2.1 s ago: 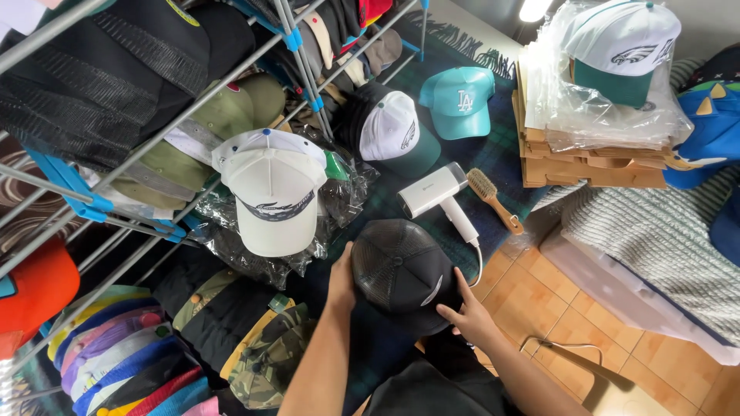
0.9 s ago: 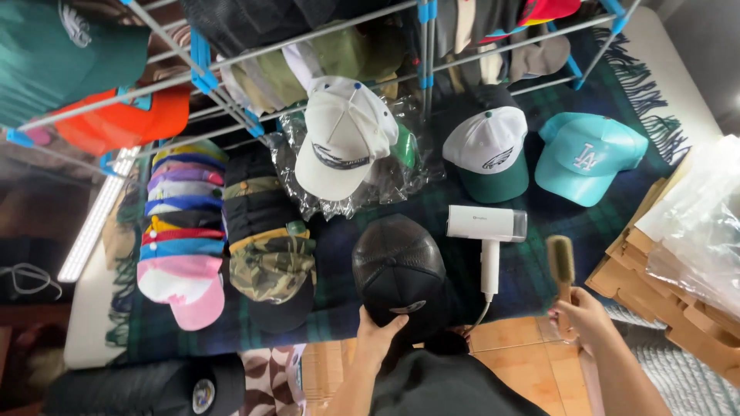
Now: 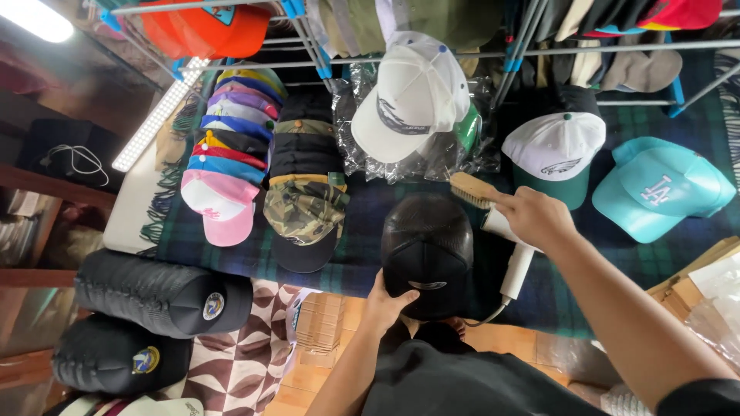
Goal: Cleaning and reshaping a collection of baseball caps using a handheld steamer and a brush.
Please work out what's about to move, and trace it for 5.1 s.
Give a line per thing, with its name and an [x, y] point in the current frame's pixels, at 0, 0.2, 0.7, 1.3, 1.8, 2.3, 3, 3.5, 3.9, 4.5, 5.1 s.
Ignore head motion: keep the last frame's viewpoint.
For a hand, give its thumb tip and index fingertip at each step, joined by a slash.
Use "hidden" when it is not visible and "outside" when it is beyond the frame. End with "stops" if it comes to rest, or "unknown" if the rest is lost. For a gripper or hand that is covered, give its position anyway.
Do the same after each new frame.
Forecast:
wooden bristle brush: [483, 195] [417, 256] [386, 181] [400, 189] [474, 330] [480, 221] [467, 190] [476, 369] [479, 265] [373, 280] [459, 258]
left hand: [420, 296]/[388, 267] [419, 296]/[392, 268] [398, 306]/[390, 273] [377, 289]/[377, 267] [361, 243]/[365, 228] [429, 219]/[430, 197] [428, 217]/[432, 197] [431, 219]/[433, 199] [430, 223]/[431, 196] [437, 234]/[433, 197] [428, 220]/[431, 199]
right hand: [494, 210]/[490, 203] [454, 249]/[438, 246] [416, 201]/[403, 205] [428, 191]/[424, 189] [487, 356]/[492, 337] [483, 247]/[485, 234] [472, 206]/[469, 191] [480, 399]/[483, 374] [470, 293]/[487, 278] [390, 307]/[382, 295] [463, 297]/[471, 274]

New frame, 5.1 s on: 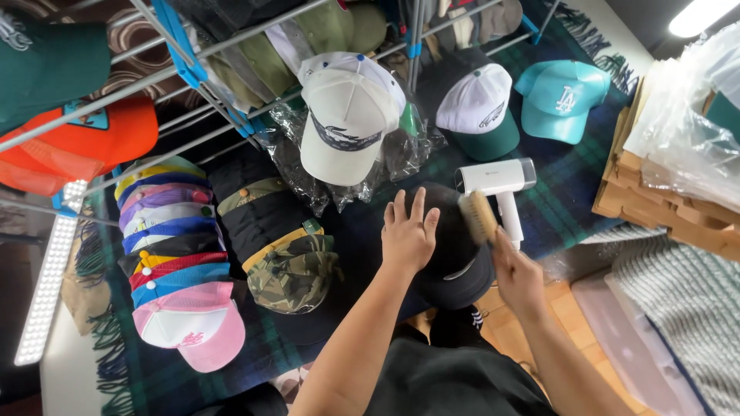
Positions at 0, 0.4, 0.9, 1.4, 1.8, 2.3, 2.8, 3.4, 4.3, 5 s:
black mesh cap with round patch: [449, 245] [439, 251] [433, 223] [438, 240] [436, 246] [431, 249] [432, 249] [435, 248] [435, 250] [427, 234]
wooden bristle brush: [487, 226] [457, 191] [423, 300] [384, 212] [509, 230] [448, 174] [502, 300] [484, 300] [474, 262] [423, 285]
left hand: [434, 211]/[418, 192] [391, 249]/[384, 238] [441, 297]/[437, 300] [445, 302]/[433, 296] [440, 294]/[430, 291] [433, 283]/[418, 285] [431, 284]/[425, 284] [427, 291]/[422, 296] [391, 276]/[406, 287] [408, 283]/[417, 275]
right hand: [493, 261]/[490, 237] [482, 211]/[476, 207] [435, 268]/[441, 274] [387, 197]/[383, 203] [532, 231]/[518, 225] [463, 189]/[457, 176] [518, 322]/[512, 297] [494, 331]/[492, 311] [500, 293]/[494, 268] [448, 268]/[438, 281]

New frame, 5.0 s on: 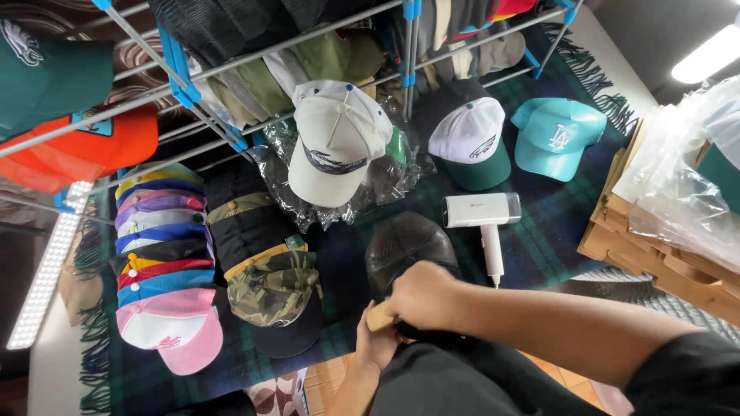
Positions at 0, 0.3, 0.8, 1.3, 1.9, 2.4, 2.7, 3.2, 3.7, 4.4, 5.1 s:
black mesh cap with round patch: [412, 257] [418, 281] [415, 273] [416, 275] [416, 272] [416, 288] [416, 272] stops
wooden bristle brush: [383, 314] [376, 225] [520, 267] [532, 236] [528, 247] stops
white handheld steamer: [483, 215] [483, 215] [483, 215] [483, 215] [496, 209] [455, 238] [491, 220] [499, 217] [412, 211] [317, 263] [384, 166]
left hand: [384, 305]/[395, 297] [379, 300]/[396, 291] [381, 307]/[388, 299] [384, 310]/[395, 299] [390, 316]/[399, 318] [397, 308]/[396, 313] [389, 320]/[387, 318] [401, 323]/[393, 325] [403, 315]/[395, 320] [379, 322]/[385, 309] [368, 318]/[374, 305]
right hand: [416, 297]/[407, 308] [407, 225]/[380, 232] [529, 288]/[519, 272] [523, 240]/[524, 227] [506, 257]/[504, 245] [487, 286]/[480, 256] [505, 267]/[498, 257] [510, 267]/[511, 257] [456, 238]/[435, 196] [347, 264]/[316, 251] [418, 191]/[405, 161]

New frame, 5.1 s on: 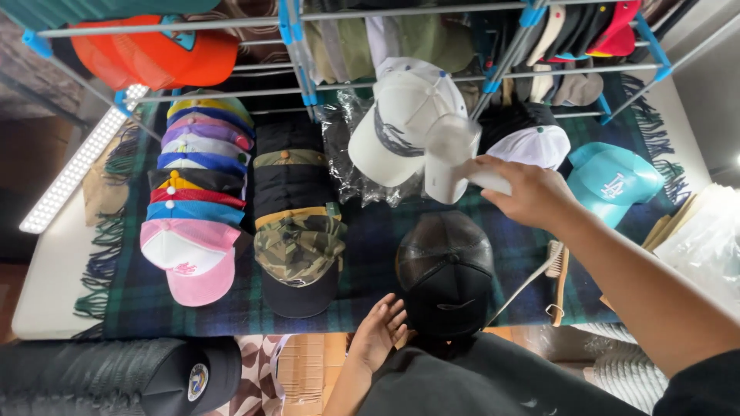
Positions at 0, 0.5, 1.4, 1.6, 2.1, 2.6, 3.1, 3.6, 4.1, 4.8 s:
white handheld steamer: [452, 161] [548, 208] [538, 257] [497, 244] [415, 303] [459, 363] [551, 351] [495, 312] [547, 288] [516, 233]
left hand: [386, 305]/[392, 295] [409, 300]/[409, 300] [408, 299]/[405, 310] [403, 296]/[409, 302] [382, 292]/[404, 302] [394, 295]/[407, 314] [395, 298]/[408, 320] [392, 301]/[413, 316] [372, 303]/[395, 302] [403, 247]/[407, 233]
right hand: [486, 193]/[479, 160] [568, 246]/[572, 224] [550, 310]/[560, 280] [511, 296]/[520, 268] [433, 350]/[438, 326] [452, 415]/[474, 403] [529, 389]/[542, 373] [489, 369]/[508, 344] [535, 311]/[534, 310] [542, 277]/[556, 267]

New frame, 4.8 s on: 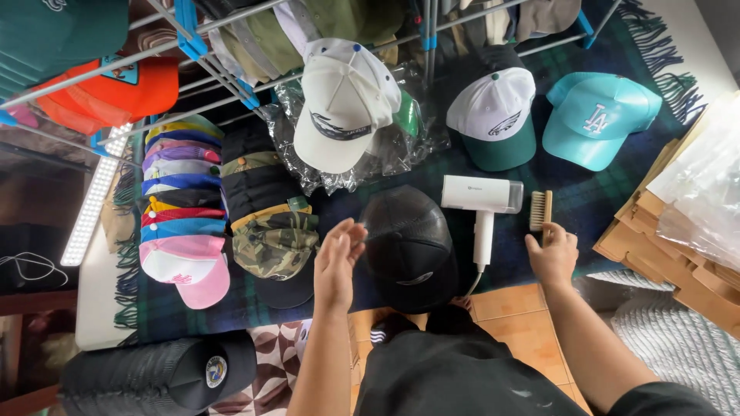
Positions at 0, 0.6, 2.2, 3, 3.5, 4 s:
black mesh cap with round patch: [409, 248] [418, 249] [412, 251] [405, 229] [398, 225] [404, 229]
wooden bristle brush: [543, 223] [496, 277] hidden hidden [521, 224] [521, 224]
left hand: [342, 237]/[351, 221] [433, 209]/[433, 194] [425, 204]/[430, 199] [386, 223]/[393, 207] unknown
right hand: [530, 235]/[544, 223] [495, 303]/[506, 276] unknown

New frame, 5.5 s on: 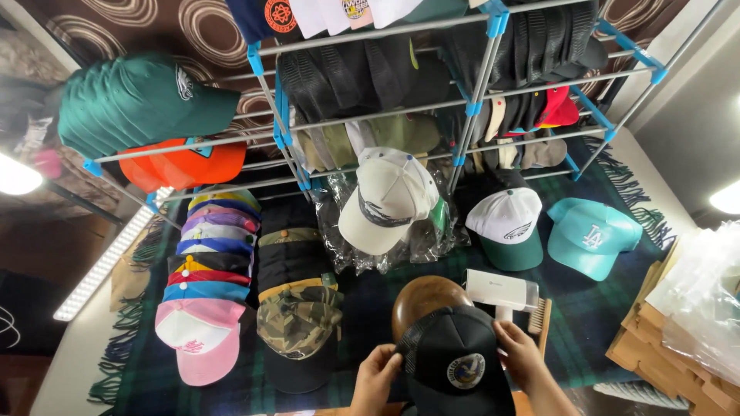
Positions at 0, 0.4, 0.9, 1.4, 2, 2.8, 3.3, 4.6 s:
black mesh cap with round patch: [454, 362] [447, 360] [449, 365] [435, 293] [374, 320] [205, 345] [220, 344] hidden
left hand: [400, 354]/[401, 352] [393, 343]/[394, 341] [397, 361]/[413, 369] [365, 308]/[388, 307] [306, 347]/[332, 336] [183, 391]/[166, 396] [207, 376]/[184, 379] [514, 289]/[516, 288]
right hand: [494, 322]/[490, 330] [479, 316]/[476, 320] [480, 322]/[472, 330] [478, 255]/[453, 257] [416, 280]/[392, 282] [231, 356]/[239, 349] [236, 365]/[260, 333] [595, 281]/[585, 284]

